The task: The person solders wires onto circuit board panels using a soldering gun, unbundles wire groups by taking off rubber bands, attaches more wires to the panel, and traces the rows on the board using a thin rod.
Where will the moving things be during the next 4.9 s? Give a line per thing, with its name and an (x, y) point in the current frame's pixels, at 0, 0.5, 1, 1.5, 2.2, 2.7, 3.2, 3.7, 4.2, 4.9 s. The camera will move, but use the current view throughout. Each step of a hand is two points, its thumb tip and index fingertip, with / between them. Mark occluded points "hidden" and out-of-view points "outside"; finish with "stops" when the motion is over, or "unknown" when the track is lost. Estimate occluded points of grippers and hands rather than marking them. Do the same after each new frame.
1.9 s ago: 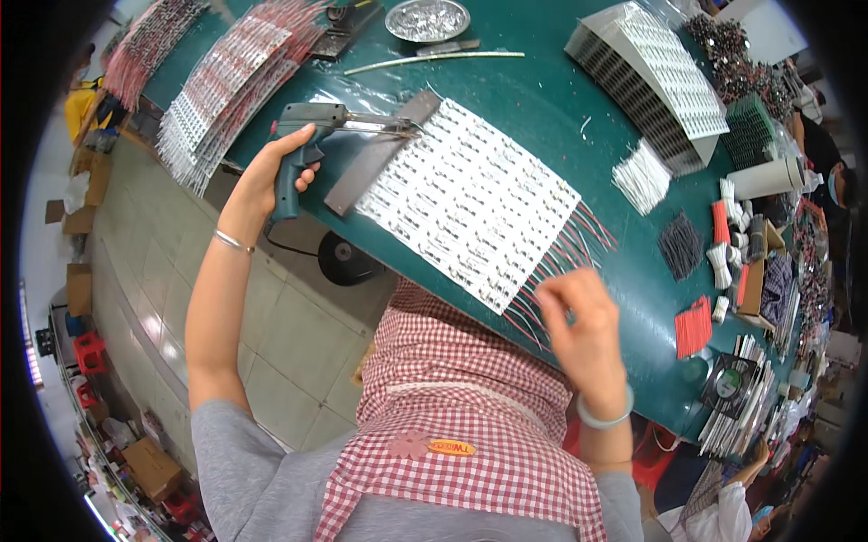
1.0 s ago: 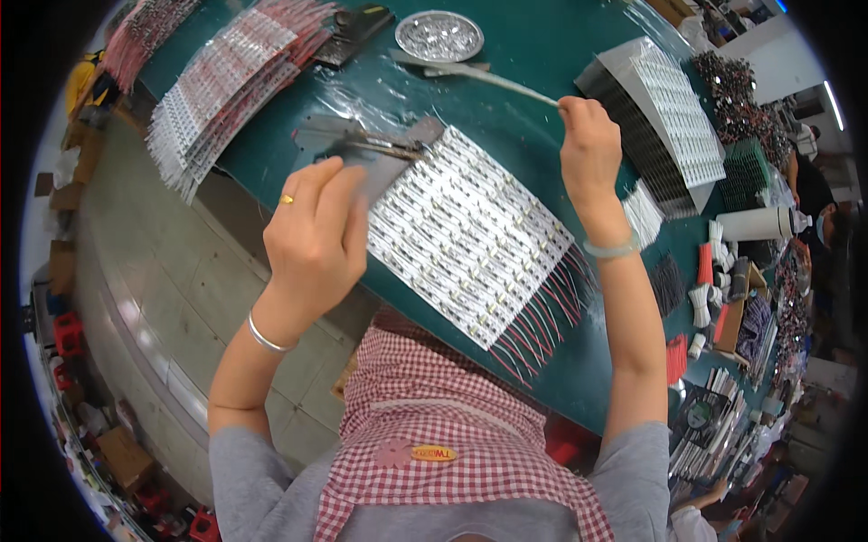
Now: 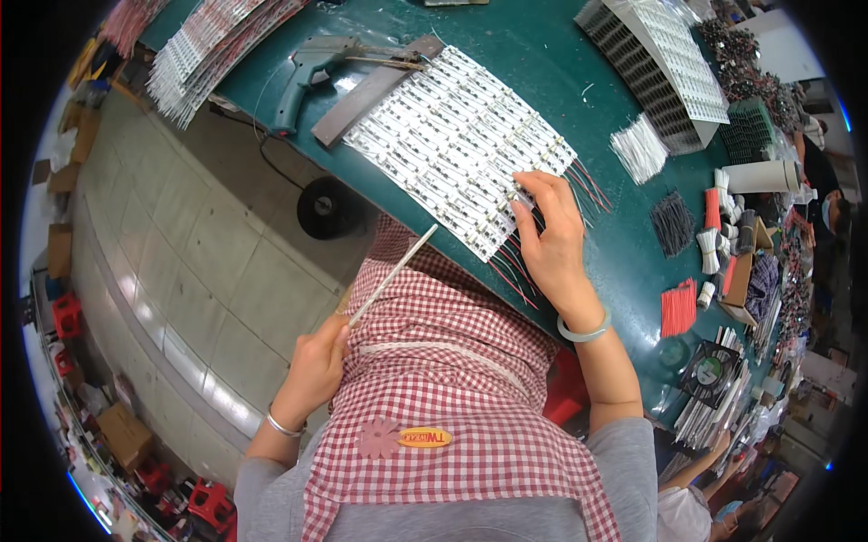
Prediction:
thin pale rod: (389, 278) (391, 277) (393, 275) (396, 275) (422, 248) (447, 220) (443, 226) (443, 226) (466, 204) (471, 199)
left hand: (344, 328)/(355, 325) (346, 326)/(357, 328) (352, 323)/(362, 326) (351, 324)/(361, 320) (380, 303)/(396, 315) (405, 271)/(413, 285) (403, 254)/(412, 257) (401, 292)/(410, 296) unknown

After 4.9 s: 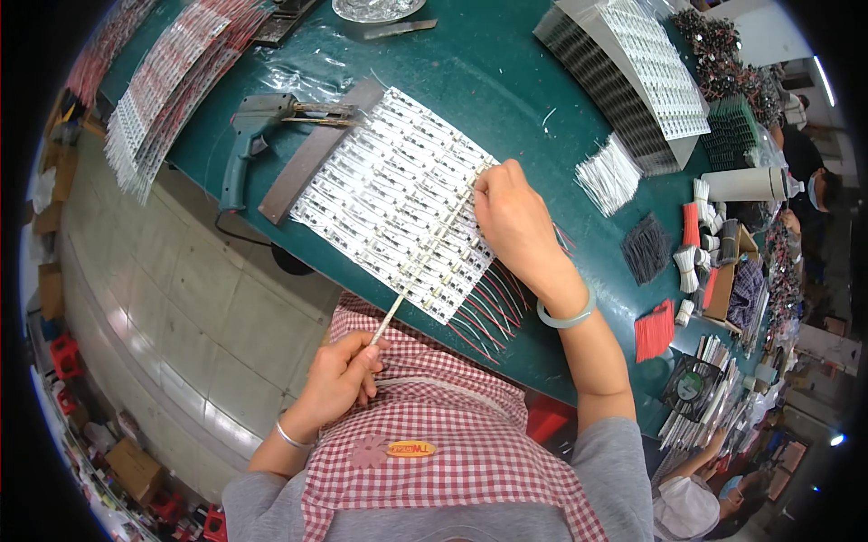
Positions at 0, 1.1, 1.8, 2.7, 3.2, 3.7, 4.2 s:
thin pale rod: (426, 257) (449, 234) (465, 242) (459, 250) (459, 252) (405, 183) (398, 183)
left hand: (373, 348)/(386, 346) (405, 312)/(403, 314) (421, 317)/(437, 281) (403, 316)/(448, 251) (411, 318)/(454, 246) (372, 239)/(400, 188) (241, 167)/(228, 139)
right hand: (488, 195)/(490, 188) (514, 163)/(509, 153) (511, 170)/(510, 167) (499, 189)/(508, 183) (502, 185)/(505, 178) (512, 267)/(516, 224) (603, 195)/(616, 175)

